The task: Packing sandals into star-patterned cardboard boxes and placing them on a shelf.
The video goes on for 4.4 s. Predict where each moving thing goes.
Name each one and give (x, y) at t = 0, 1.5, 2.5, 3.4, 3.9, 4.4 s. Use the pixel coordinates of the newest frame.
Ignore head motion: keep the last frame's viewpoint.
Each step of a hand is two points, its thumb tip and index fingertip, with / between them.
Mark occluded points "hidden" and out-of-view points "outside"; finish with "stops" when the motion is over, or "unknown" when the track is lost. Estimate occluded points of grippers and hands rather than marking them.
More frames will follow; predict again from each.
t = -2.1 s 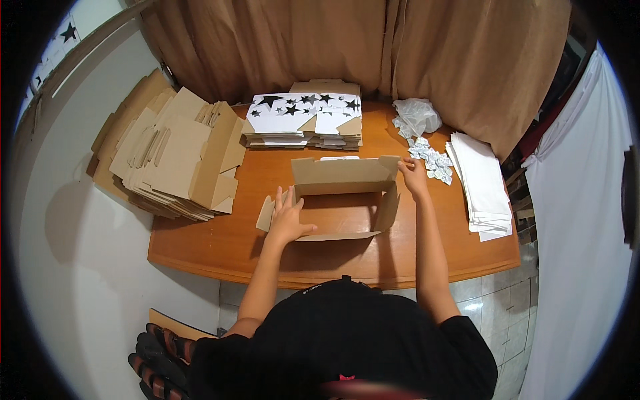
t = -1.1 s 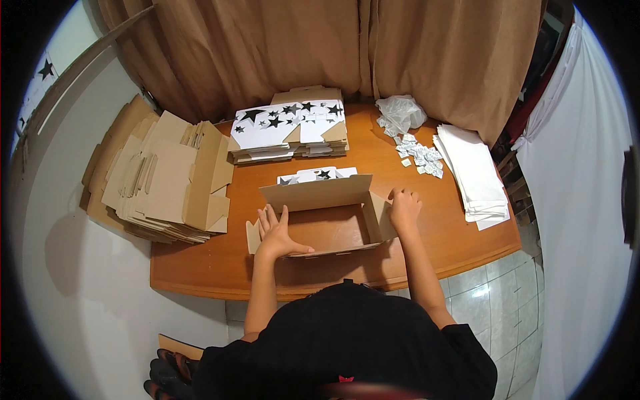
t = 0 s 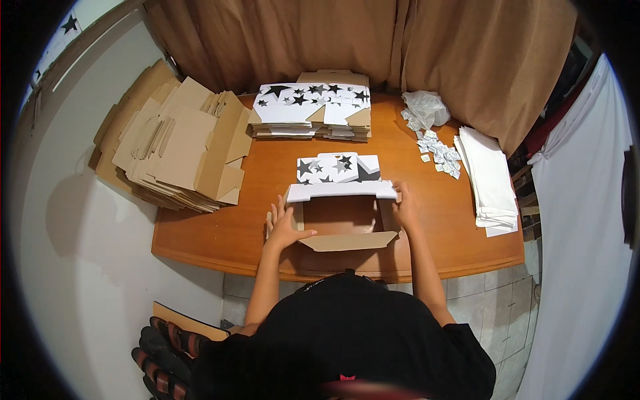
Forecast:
left hand: (315, 237)/(293, 202) (328, 257)/(327, 211) (315, 211)/(304, 195) (321, 266)/(324, 234) (320, 206)/(308, 192) (321, 210)/(305, 191)
right hand: (395, 204)/(395, 184) (379, 214)/(392, 195) (366, 208)/(379, 177) (365, 205)/(383, 178) (375, 197)/(387, 181) (373, 208)/(386, 183)

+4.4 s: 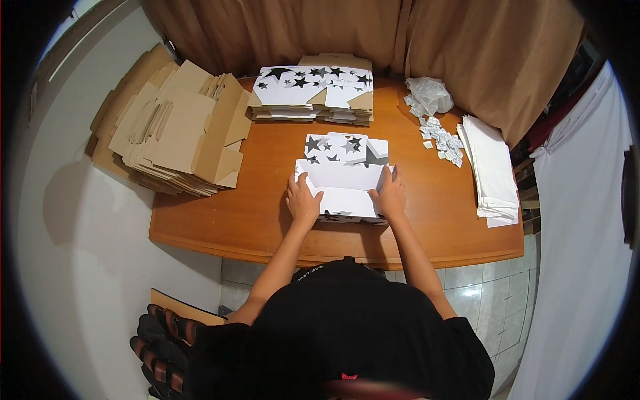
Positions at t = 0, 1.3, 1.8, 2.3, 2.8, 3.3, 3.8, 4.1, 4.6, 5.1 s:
star-patterned cardboard shoe box: (344, 186) (335, 156) (354, 167) (358, 170) stops
white tissue paper sheet: (491, 164) (491, 164) (491, 164) (491, 164) (491, 164) (491, 164) (494, 165) (486, 180) (443, 166) (364, 162)
left hand: (320, 194)/(304, 174) (371, 205)/(376, 192) (347, 205)/(343, 181) (323, 197)/(320, 183) (346, 201)/(337, 182) (456, 211)/(458, 193) (467, 208)/(460, 194) (465, 177)/(456, 186) (411, 167)/(410, 162) (328, 166)/(326, 159)
right hand: (373, 193)/(387, 167) (399, 175)/(397, 177) (396, 187)/(390, 189) (385, 170)/(399, 151) (411, 165)/(422, 154) (477, 202)/(484, 195) (479, 196)/(482, 192) (461, 203)/(464, 202) (432, 210)/(435, 207) (385, 158)/(389, 148)

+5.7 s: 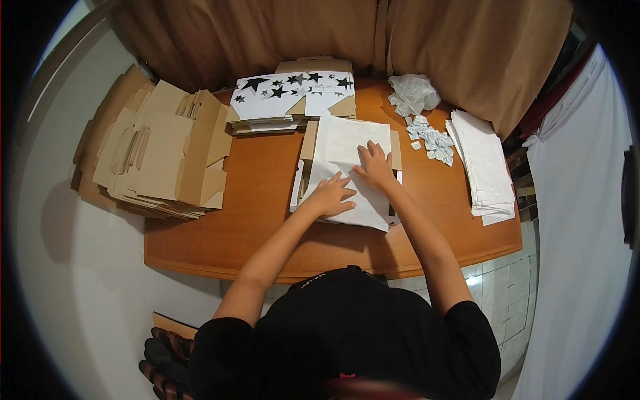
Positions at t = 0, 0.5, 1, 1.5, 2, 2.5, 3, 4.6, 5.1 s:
left hand: (354, 207)/(354, 193) (346, 219)/(346, 211) (326, 161)/(323, 158) (318, 161)/(314, 162) (318, 162)/(312, 161) (305, 204)/(294, 193) (272, 307)/(257, 303) outside outside
right hand: (355, 169)/(362, 148) (356, 170)/(363, 147) (382, 150)/(401, 136) (394, 162)/(407, 151) (393, 166)/(405, 154) (349, 200)/(357, 183) (288, 300)/(279, 289) outside outside

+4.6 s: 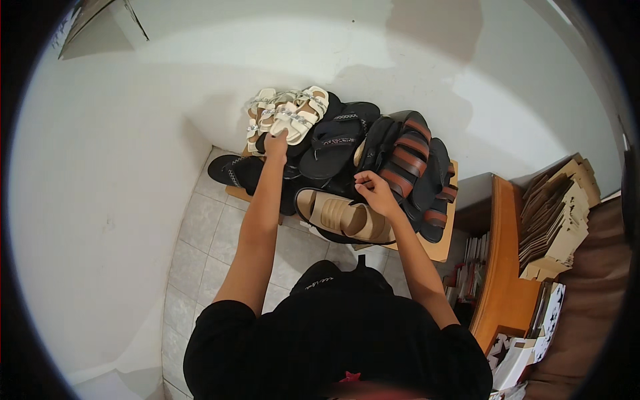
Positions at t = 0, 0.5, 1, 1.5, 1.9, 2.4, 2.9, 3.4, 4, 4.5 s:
pair of cream sandals with silver straps: (299, 115) (311, 116) (308, 107) (377, 167) (415, 235) (473, 326) (486, 370) (507, 371) (500, 367) (496, 362)
left hand: (285, 127)/(278, 131) (300, 131)/(284, 129) (301, 124)/(288, 118) (329, 158)/(335, 151) (373, 211)/(380, 205) (460, 297)/(464, 292) (493, 343)/(496, 341) (521, 341)/(523, 338) (506, 342)/(514, 338) (507, 342)/(513, 338)
right hand: (357, 186)/(357, 178) (363, 188)/(363, 179) (364, 191)/(364, 184) (422, 191)/(431, 181) (453, 232)/(457, 225) (489, 330)/(495, 325) (480, 381)/(482, 384) (494, 389)/(496, 392) (491, 384)/(494, 388) (487, 375)/(487, 381)

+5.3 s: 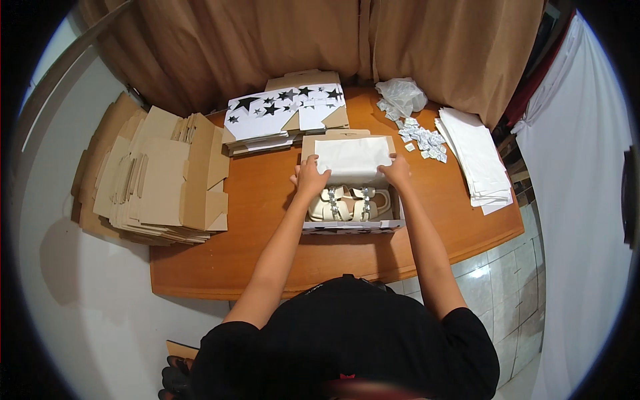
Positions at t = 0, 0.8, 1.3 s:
white tissue paper sheet: (353, 164) (358, 181) (354, 190)
left hand: (329, 173)/(316, 157) (316, 172)/(323, 167) (317, 188)/(311, 175)
right hand: (380, 168)/(395, 156) (396, 176)/(399, 174) (394, 179)/(395, 176)

